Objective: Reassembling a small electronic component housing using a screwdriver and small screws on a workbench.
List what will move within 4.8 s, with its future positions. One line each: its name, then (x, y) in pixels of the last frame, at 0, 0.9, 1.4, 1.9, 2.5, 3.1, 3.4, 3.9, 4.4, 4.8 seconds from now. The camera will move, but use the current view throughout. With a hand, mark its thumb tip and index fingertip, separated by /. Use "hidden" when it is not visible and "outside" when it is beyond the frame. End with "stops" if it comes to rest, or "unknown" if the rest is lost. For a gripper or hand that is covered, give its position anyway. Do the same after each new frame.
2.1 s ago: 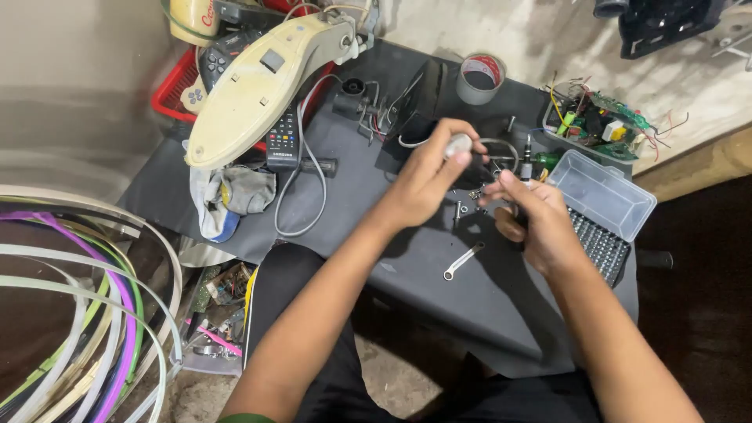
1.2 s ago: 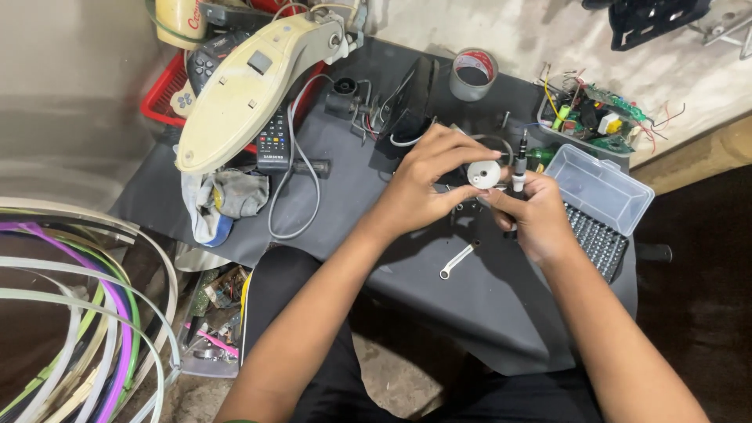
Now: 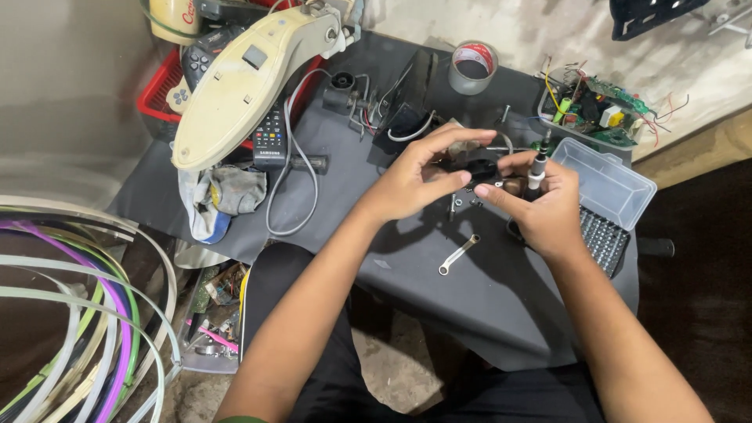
black plastic housing with white wheel: (479, 168) (415, 145) (415, 147) (421, 150) (426, 153) (432, 166) (433, 167) (430, 164) (431, 166) (426, 159)
black and silver precision screwdriver: (535, 181) (430, 218) (431, 227) stops
short metal shaft pin: (452, 208) (452, 208) (452, 208) (452, 208) (452, 208) (452, 208) (452, 208) (452, 208) (449, 212) (477, 178)
left hand: (468, 177)/(491, 136) (422, 132)/(435, 134) (418, 133)/(436, 143) (426, 135)/(441, 143) (433, 144)/(445, 151) (441, 160)/(449, 167) (440, 160)/(447, 170) (435, 158)/(443, 170) (441, 157)/(448, 173) (438, 143)/(441, 166)
right hand: (480, 190)/(500, 167) (435, 230)/(428, 211) (501, 189)/(494, 178) (493, 190)/(479, 179) (504, 185)/(497, 181) (494, 197)/(492, 185) (480, 198)/(476, 183) (466, 198)/(461, 187) (458, 208)/(458, 211) (488, 186)/(483, 180)

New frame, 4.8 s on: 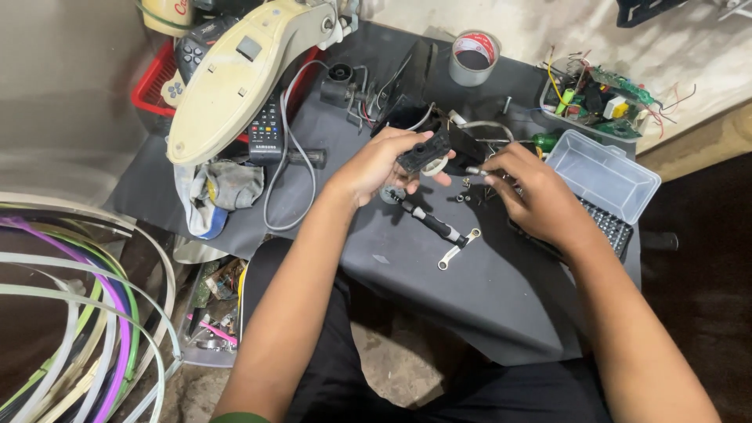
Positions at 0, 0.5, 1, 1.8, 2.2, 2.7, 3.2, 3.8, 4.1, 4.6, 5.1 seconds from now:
black plastic housing with white wheel: (425, 153) (431, 144) (462, 149) (482, 144) (445, 128) (423, 127) (420, 176) (396, 168) (409, 178) (429, 168) (439, 174)
short metal shaft pin: (477, 172) (481, 173) (466, 179) (477, 174) (481, 170) (439, 205) stops
large black device body with wires: (435, 129) (435, 129) (435, 129) (435, 129) (435, 129) (435, 129) (430, 133) (404, 122) (404, 113) stops
left hand: (437, 136)/(441, 160) (433, 136)/(452, 126) (437, 123)/(473, 121) (476, 171)/(493, 122) (452, 154)/(452, 107) (430, 157)/(426, 108) (418, 196)/(426, 161) (404, 189)/(396, 152) (413, 192)/(412, 165) (427, 183)/(426, 157) (433, 193)/(436, 161)
right hand: (489, 180)/(484, 173) (479, 187)/(482, 176) (467, 185)/(465, 182) (474, 172)/(470, 163) (485, 182)/(485, 175) (450, 213)/(450, 209) (469, 179)/(483, 141) (421, 175)/(452, 140) (431, 159)/(456, 125) (530, 169)/(544, 159) (513, 177)/(525, 152)

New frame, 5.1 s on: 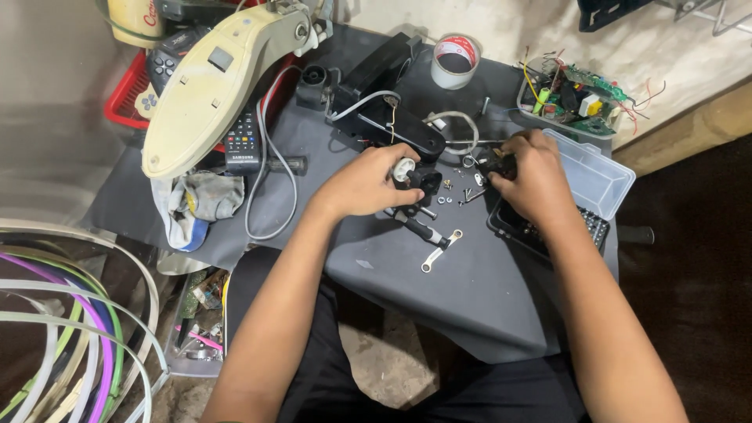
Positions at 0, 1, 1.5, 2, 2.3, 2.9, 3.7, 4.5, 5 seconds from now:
black plastic housing with white wheel: (418, 179) (419, 187) (426, 177) (426, 169) (426, 169) (432, 167) (435, 159) (441, 155) (446, 153)
black cover plate with gear and shaft: (498, 162) (495, 160) (497, 149) (491, 158) (495, 155) (472, 163) (457, 163) (452, 166) (451, 170)
left hand: (414, 198)/(416, 165) (418, 201)/(415, 171) (423, 165)/(431, 166) (421, 137)/(424, 150) (414, 137)/(418, 150) (423, 142)/(442, 151) (448, 174)/(438, 142) (445, 171)/(447, 151) (436, 160)/(433, 161)
right hand: (495, 177)/(505, 152) (501, 162)/(499, 148) (513, 156)/(515, 137) (499, 164)/(501, 145) (504, 163)/(502, 143) (483, 175)/(487, 153) (463, 179)/(470, 154) (462, 173)/(463, 141) (473, 162)/(465, 149)

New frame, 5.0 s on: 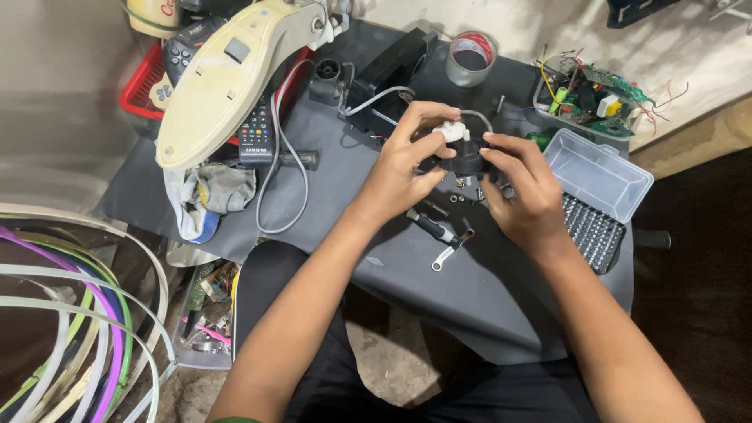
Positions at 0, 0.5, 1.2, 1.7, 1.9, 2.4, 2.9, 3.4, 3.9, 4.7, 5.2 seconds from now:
black plastic housing with white wheel: (462, 150) (466, 146) (466, 152) (457, 166) (460, 164) (452, 161) (454, 156) stops
black cover plate with gear and shaft: (466, 168) (472, 163) (479, 169) (471, 167) (475, 162) (474, 156) (478, 153) (481, 148) (482, 159) stops
left hand: (451, 158)/(448, 159) (480, 203)/(450, 96) (471, 175)/(471, 135) (449, 138)/(463, 133) (469, 169)/(481, 135) (468, 184)/(486, 136) (459, 175)/(471, 130) (459, 175)/(467, 137) (458, 180)/(470, 141) (454, 179)/(475, 140) (456, 176)/(477, 136)
right hand: (488, 161)/(481, 147) (500, 156)/(497, 150) (492, 159)/(488, 155) (480, 169)/(481, 168) (481, 165)/(481, 162) (487, 159)/(491, 142) (477, 175)/(491, 132) (480, 165)/(499, 122) (470, 177)/(487, 142) (485, 160)/(502, 137) (466, 172)/(502, 130)

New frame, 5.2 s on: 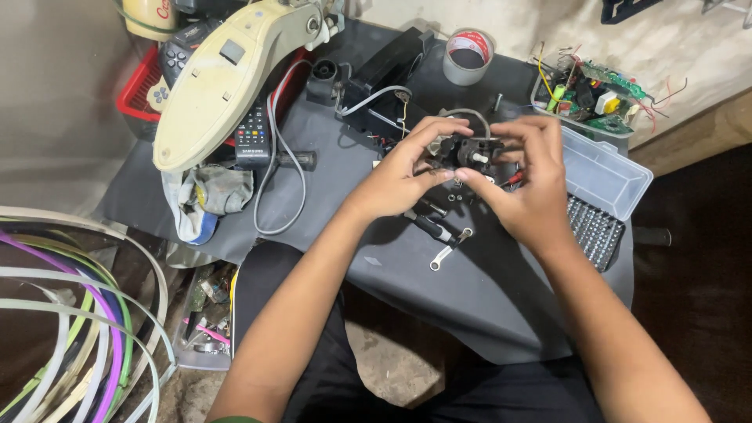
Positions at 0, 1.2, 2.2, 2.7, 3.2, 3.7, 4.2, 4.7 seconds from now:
black plastic housing with white wheel: (454, 152) (454, 152) (453, 152) (453, 152) (451, 156) (440, 151) (439, 153) (433, 151)
black cover plate with gear and shaft: (475, 154) (468, 157) (466, 157) (465, 160) (462, 163) (449, 153) (449, 157) (441, 154)
left hand: (452, 174)/(473, 134) (454, 174)/(466, 132) (454, 172)/(465, 126) (464, 187)/(467, 129) (450, 162)/(469, 133) (429, 154)/(446, 134) (428, 158)/(446, 139) (424, 153)/(441, 135)
right hand: (463, 170)/(498, 127) (464, 174)/(473, 134) (463, 173)/(476, 141) (466, 171)/(475, 146) (459, 175)/(464, 148) (488, 188)/(481, 165) (473, 210)/(468, 192) (437, 191)/(430, 185)

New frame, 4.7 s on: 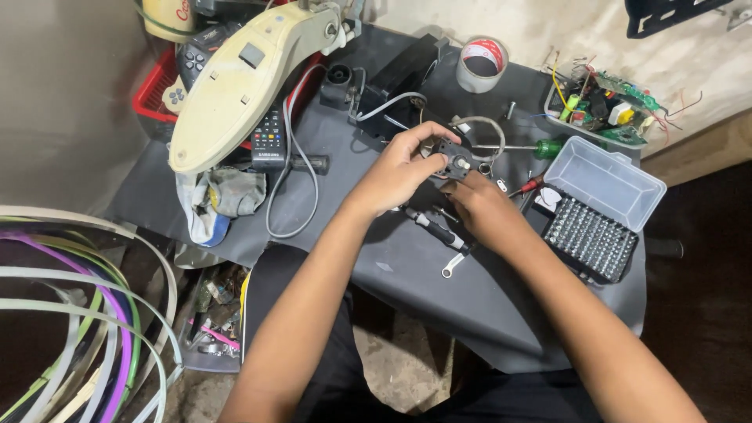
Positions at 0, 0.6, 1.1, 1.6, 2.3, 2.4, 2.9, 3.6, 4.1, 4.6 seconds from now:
small screw: hidden (486, 200) (492, 190) (494, 181) (488, 180) (497, 174) (498, 167) (485, 172) (482, 176) hidden
right hand: (450, 198)/(443, 191) (510, 184)/(507, 168) (501, 196)/(493, 185) (503, 191)/(492, 177) (490, 190)/(490, 178) (496, 179)/(496, 162) (500, 166)/(505, 153) (496, 175)/(493, 165) (493, 192)/(490, 179) (488, 191)/(485, 185)

